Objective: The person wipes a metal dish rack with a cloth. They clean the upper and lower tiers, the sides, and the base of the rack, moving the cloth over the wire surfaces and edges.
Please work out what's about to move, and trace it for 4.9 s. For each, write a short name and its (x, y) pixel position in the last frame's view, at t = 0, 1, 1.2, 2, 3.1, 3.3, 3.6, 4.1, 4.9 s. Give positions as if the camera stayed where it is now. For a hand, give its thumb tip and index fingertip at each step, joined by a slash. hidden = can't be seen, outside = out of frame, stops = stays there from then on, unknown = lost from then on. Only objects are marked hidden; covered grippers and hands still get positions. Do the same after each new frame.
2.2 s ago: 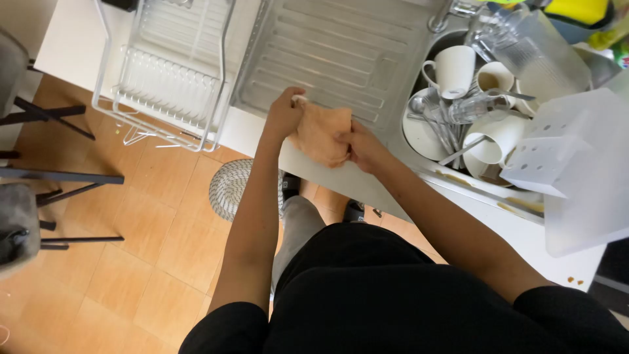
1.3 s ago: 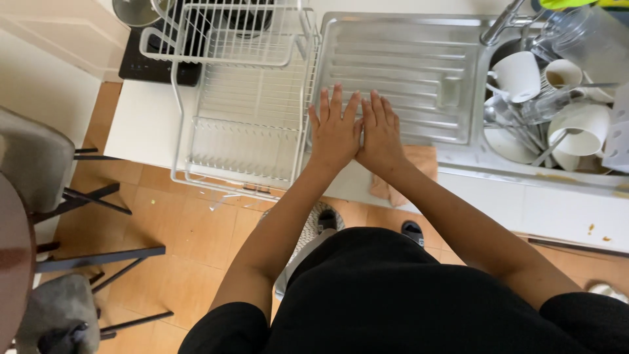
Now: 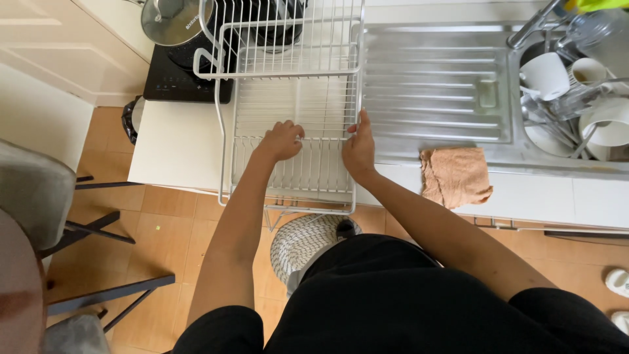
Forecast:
two-tier metal wire dish rack: (293, 98) (341, 92) (355, 94) (391, 70) (451, 38) (444, 38) (435, 60) stops
left hand: (295, 139)/(301, 134) (335, 142)/(348, 137) (349, 146)/(361, 139) (383, 122)/(403, 113) (434, 87)/(443, 76) (434, 86)/(441, 75) (446, 98)/(456, 73) (452, 150)/(458, 125) (485, 178)/(487, 169)
right hand: (355, 142)/(365, 110) (404, 143)/(416, 110) (419, 145)/(433, 113) (461, 118)/(478, 81) (517, 75)/(551, 36) (494, 102)/(510, 70) (470, 115)/(473, 90) (458, 154)/(459, 137) (444, 185)/(440, 168)

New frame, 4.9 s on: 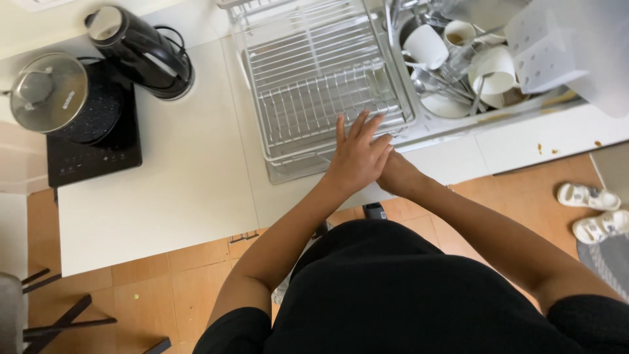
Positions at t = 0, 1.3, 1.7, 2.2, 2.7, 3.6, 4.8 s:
peach cleaning cloth: hidden hidden (234, 24) (242, 23) outside outside outside
two-tier metal wire dish rack: (318, 63) (311, 54) (317, 57) (315, 53) (318, 57) (311, 54) (313, 49)
left hand: (387, 148)/(386, 140) outside outside outside outside outside outside
right hand: (365, 166)/(356, 152) (226, 23)/outside outside outside outside outside outside

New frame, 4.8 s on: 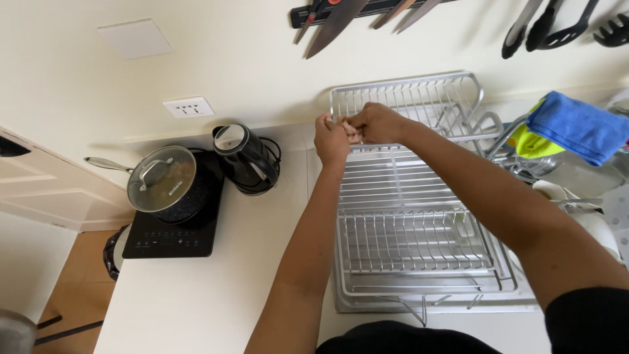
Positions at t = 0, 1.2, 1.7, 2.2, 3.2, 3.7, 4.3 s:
peach cleaning cloth: (351, 131) (399, 88) (378, 87) (386, 90) (436, 87) (435, 88) (439, 122)
two-tier metal wire dish rack: (411, 187) (410, 193) (411, 193) (412, 196) (404, 190) (401, 190) (398, 190)
left hand: (328, 118)/(331, 115) (342, 139)/(341, 120) (374, 124)/(374, 84) (372, 124)/(369, 88) (409, 121)/(408, 84) stops
right hand: (366, 137)/(355, 127) (418, 103)/(404, 86) (396, 94)/(385, 79) (412, 99)/(396, 84) (449, 94)/(455, 84) (446, 102)/(453, 75) (457, 141)/(452, 138)

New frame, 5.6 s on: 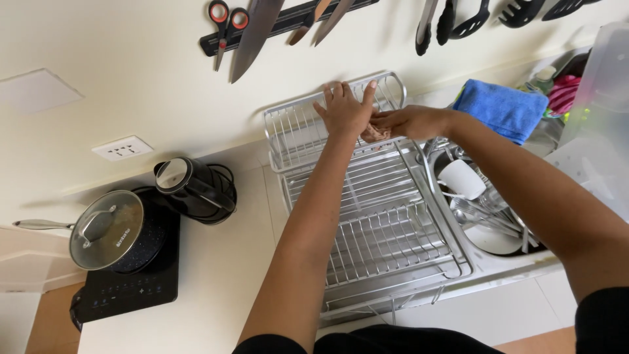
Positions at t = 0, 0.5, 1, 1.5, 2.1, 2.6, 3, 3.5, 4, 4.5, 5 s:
peach cleaning cloth: (376, 130) (365, 116) (355, 103) (353, 147) (352, 146) (350, 146) (349, 146) (349, 153) (331, 153) (312, 152) (293, 152)
left hand: (374, 84)/(343, 85) (370, 81)/(348, 82) (364, 98)/(339, 92) (347, 106)/(318, 87) (353, 108)/(322, 87) (349, 109)/(321, 92) (344, 107)/(318, 92) (348, 110)/(317, 91) (336, 123)/(314, 100) (269, 131)/(268, 123) (274, 135)/(282, 138)
right hand: (382, 132)/(364, 122) (352, 116)/(349, 106) (348, 132)/(338, 115) (349, 144)/(338, 136) (340, 144)/(327, 124) (326, 147)/(312, 127) (345, 144)/(343, 147) (338, 142)/(335, 137) (302, 143)/(295, 138) (292, 148)/(298, 152) (296, 152)/(297, 152)

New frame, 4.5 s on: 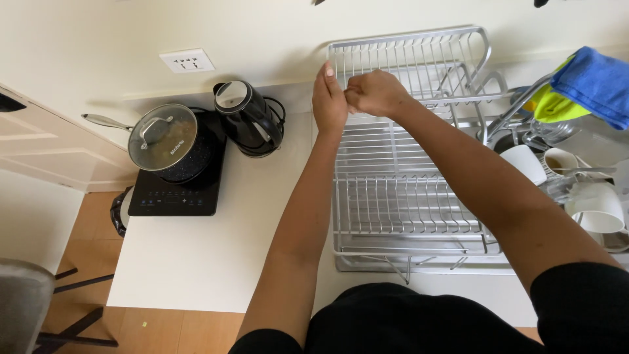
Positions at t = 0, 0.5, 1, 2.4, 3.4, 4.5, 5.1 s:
peach cleaning cloth: (371, 103) (351, 98) (355, 67) hidden hidden (471, 67) (486, 63)
two-tier metal wire dish rack: (408, 152) (416, 151) (413, 155) (399, 152) (406, 155) (400, 152) (393, 154)
left hand: (330, 70)/(329, 63) (334, 77)/(339, 83) (351, 70)/(349, 61) (445, 55)/(423, 54) (465, 71)/(442, 68) (459, 84)/(446, 65) (483, 90)/(469, 80)
right hand: (350, 94)/(354, 101) (355, 99)/(355, 100) (356, 67)/(350, 76) (440, 93)/(438, 87) (452, 90)/(457, 86) (477, 71)/(479, 62) (497, 69)/(494, 57)

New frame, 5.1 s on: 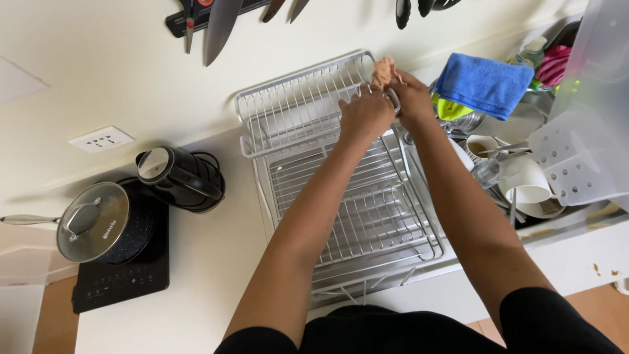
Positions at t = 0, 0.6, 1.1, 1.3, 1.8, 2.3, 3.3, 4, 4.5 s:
peach cleaning cloth: (385, 75) (379, 78) (391, 83) (380, 83) hidden hidden hidden (346, 90) (326, 97)
left hand: (385, 101)/(373, 94) (386, 98)/(373, 94) (382, 97)/(376, 77) (386, 96)/(377, 84) (398, 91)/(379, 89) (397, 95)/(381, 96) (408, 135)/(403, 121) (302, 135)/(284, 112) (312, 141)/(286, 110)
right hand: (396, 78)/(391, 67) (388, 86)/(385, 73) (399, 90)/(398, 79) (382, 94)/(379, 81) (385, 128)/(382, 117) (391, 134)/(386, 126) (352, 143)/(350, 131) (342, 108)/(333, 82) (330, 111)/(314, 95)

